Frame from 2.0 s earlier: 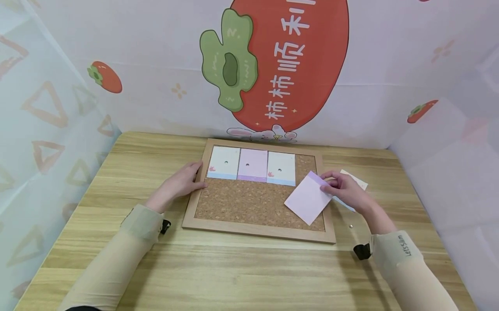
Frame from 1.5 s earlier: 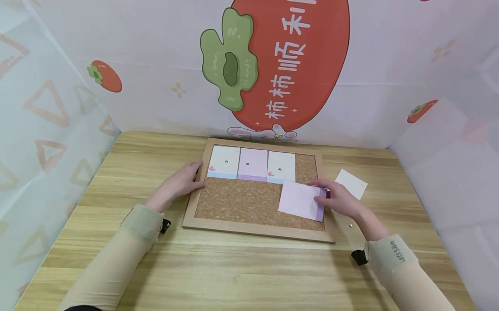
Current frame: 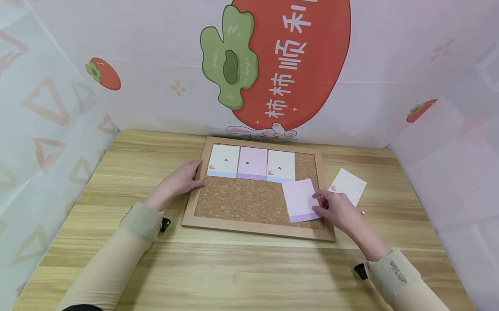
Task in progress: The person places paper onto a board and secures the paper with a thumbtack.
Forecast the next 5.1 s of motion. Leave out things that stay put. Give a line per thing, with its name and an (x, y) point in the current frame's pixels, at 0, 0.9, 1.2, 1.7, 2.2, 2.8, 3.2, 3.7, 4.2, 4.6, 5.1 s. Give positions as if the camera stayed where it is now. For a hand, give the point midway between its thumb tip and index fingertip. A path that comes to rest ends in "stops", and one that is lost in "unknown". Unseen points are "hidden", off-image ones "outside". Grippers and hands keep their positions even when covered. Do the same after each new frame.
right hand: (311, 204) (307, 212) (307, 217) (306, 219) unknown

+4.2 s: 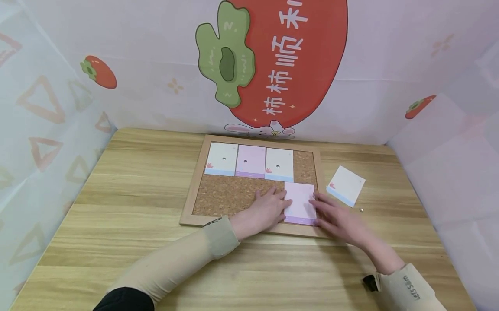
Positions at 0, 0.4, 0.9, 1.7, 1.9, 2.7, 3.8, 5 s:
metal thumbtack: hidden (349, 221) (349, 221) (349, 222) (348, 222) (349, 222) (345, 211) (343, 212)
right hand: (311, 212) (348, 192) (354, 213) (346, 224) (347, 224) (348, 223) (345, 214) (342, 213)

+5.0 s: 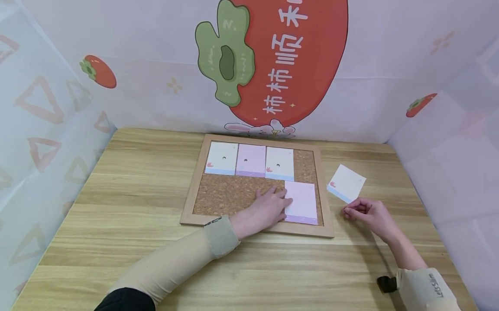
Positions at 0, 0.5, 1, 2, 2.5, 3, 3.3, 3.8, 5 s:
metal thumbtack: (344, 211) (340, 210) (339, 206) (312, 198) (306, 198) (303, 199) stops
right hand: (343, 212) (342, 210) (338, 207) (310, 199) (304, 198) (300, 200) stops

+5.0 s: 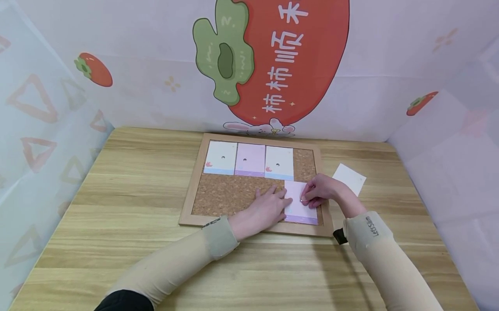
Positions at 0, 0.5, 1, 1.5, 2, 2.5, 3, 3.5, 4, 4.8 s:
right hand: (300, 201) (301, 201) (301, 201) (301, 201) (301, 201) (301, 201) (300, 202) (301, 201) (302, 200) (313, 196)

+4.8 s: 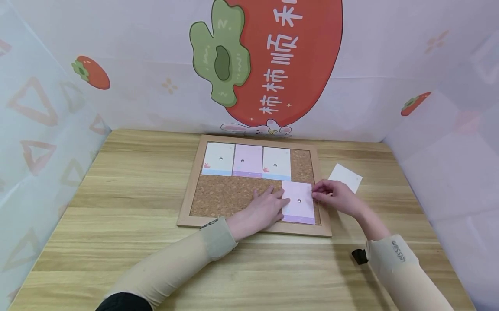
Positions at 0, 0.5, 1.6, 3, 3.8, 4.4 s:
left hand: (284, 209) (283, 209) (197, 181) unknown
right hand: (310, 196) (307, 208) (308, 209) (345, 176) (346, 176) (350, 170)

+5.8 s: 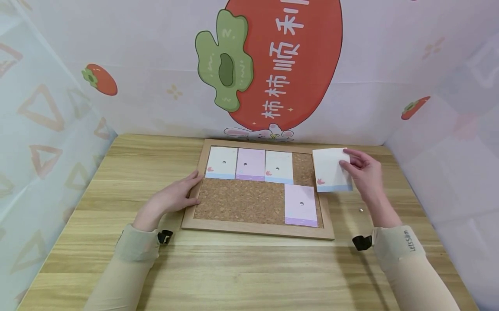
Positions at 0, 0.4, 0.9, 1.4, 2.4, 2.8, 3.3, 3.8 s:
white note paper with blue border: (332, 170) (308, 179) (277, 193) (268, 198) (264, 203) stops
right hand: (339, 156) (312, 165) (282, 181) (271, 188) (267, 200) (268, 202) (269, 204) (273, 204)

